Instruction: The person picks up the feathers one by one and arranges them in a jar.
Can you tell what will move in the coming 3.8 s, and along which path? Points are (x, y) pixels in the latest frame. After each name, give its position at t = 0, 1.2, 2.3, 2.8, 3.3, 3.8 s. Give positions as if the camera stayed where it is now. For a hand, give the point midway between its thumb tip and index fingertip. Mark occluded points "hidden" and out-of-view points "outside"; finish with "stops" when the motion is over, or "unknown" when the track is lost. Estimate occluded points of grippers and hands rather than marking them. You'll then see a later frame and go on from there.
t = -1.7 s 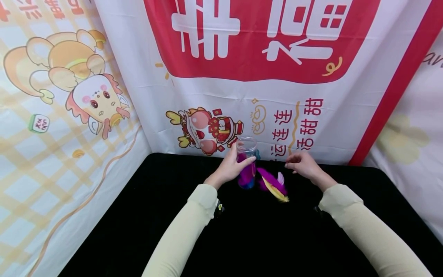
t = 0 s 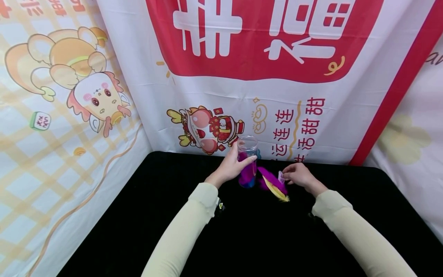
light pink feather: (281, 178) (282, 175) (287, 177) (294, 176) (298, 181) (287, 178)
magenta feather: (272, 178) (272, 177) (280, 175) (283, 177) (285, 181) (285, 181)
right hand: (278, 174) (279, 172) (286, 166) (287, 166) (286, 173) (286, 166)

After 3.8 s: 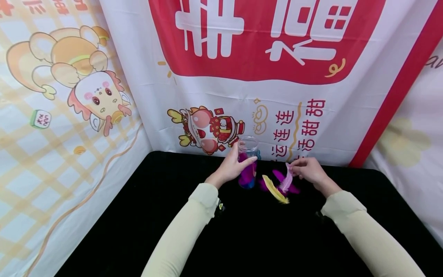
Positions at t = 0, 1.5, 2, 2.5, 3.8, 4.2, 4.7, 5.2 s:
light pink feather: (287, 178) (285, 162) (282, 159) (280, 155) (272, 137) (267, 132) (261, 130) (258, 132)
right hand: (286, 167) (283, 149) (281, 147) (281, 142) (275, 125) (270, 120) (263, 118) (259, 120)

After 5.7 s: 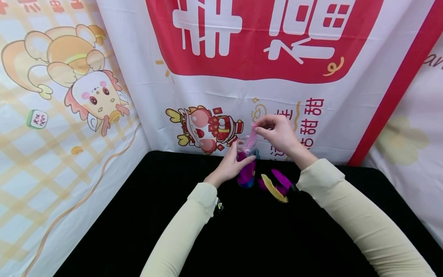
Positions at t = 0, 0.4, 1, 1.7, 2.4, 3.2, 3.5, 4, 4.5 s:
light pink feather: (252, 138) (250, 145) (248, 150) (246, 173) stops
right hand: (250, 127) (245, 132) (244, 137) (245, 140) (255, 141) (265, 149) (270, 151) (276, 161) (277, 166)

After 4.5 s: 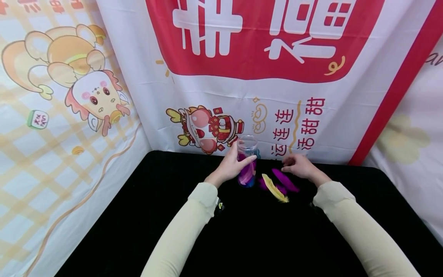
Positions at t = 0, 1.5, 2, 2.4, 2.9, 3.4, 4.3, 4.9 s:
magenta feather: (285, 181) (285, 180) (288, 174) (289, 170) (287, 166) (283, 161) (281, 151) (277, 143)
right hand: (278, 166) (279, 174) (282, 168) (283, 163) (282, 160) (281, 155) (279, 143) (278, 138)

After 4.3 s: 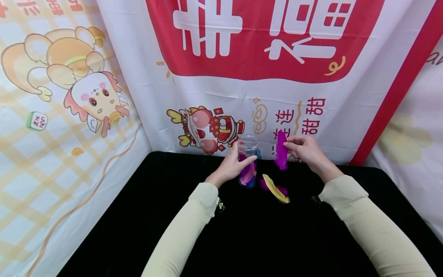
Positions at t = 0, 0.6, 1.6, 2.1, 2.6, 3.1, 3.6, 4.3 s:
magenta feather: (282, 151) (277, 143) (275, 130) (268, 124) (262, 129) (256, 134) (253, 140) (249, 153)
right hand: (280, 143) (278, 138) (276, 124) (269, 119) (263, 125) (258, 130) (253, 135) (250, 139)

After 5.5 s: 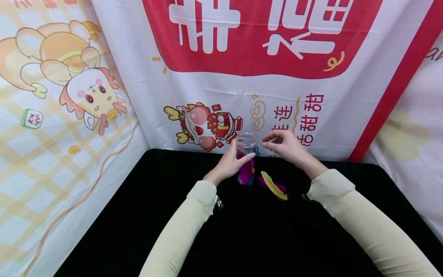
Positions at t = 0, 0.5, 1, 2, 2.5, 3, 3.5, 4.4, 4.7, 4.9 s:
yellow feather: (273, 186) (273, 186) (273, 186) (273, 186) (273, 187) (273, 188) (273, 187) (272, 176) (272, 170) (270, 166)
right hand: (259, 142) (264, 151) (266, 162) (265, 174) (265, 176) (265, 177) (266, 176) (271, 165) (272, 159) (272, 155)

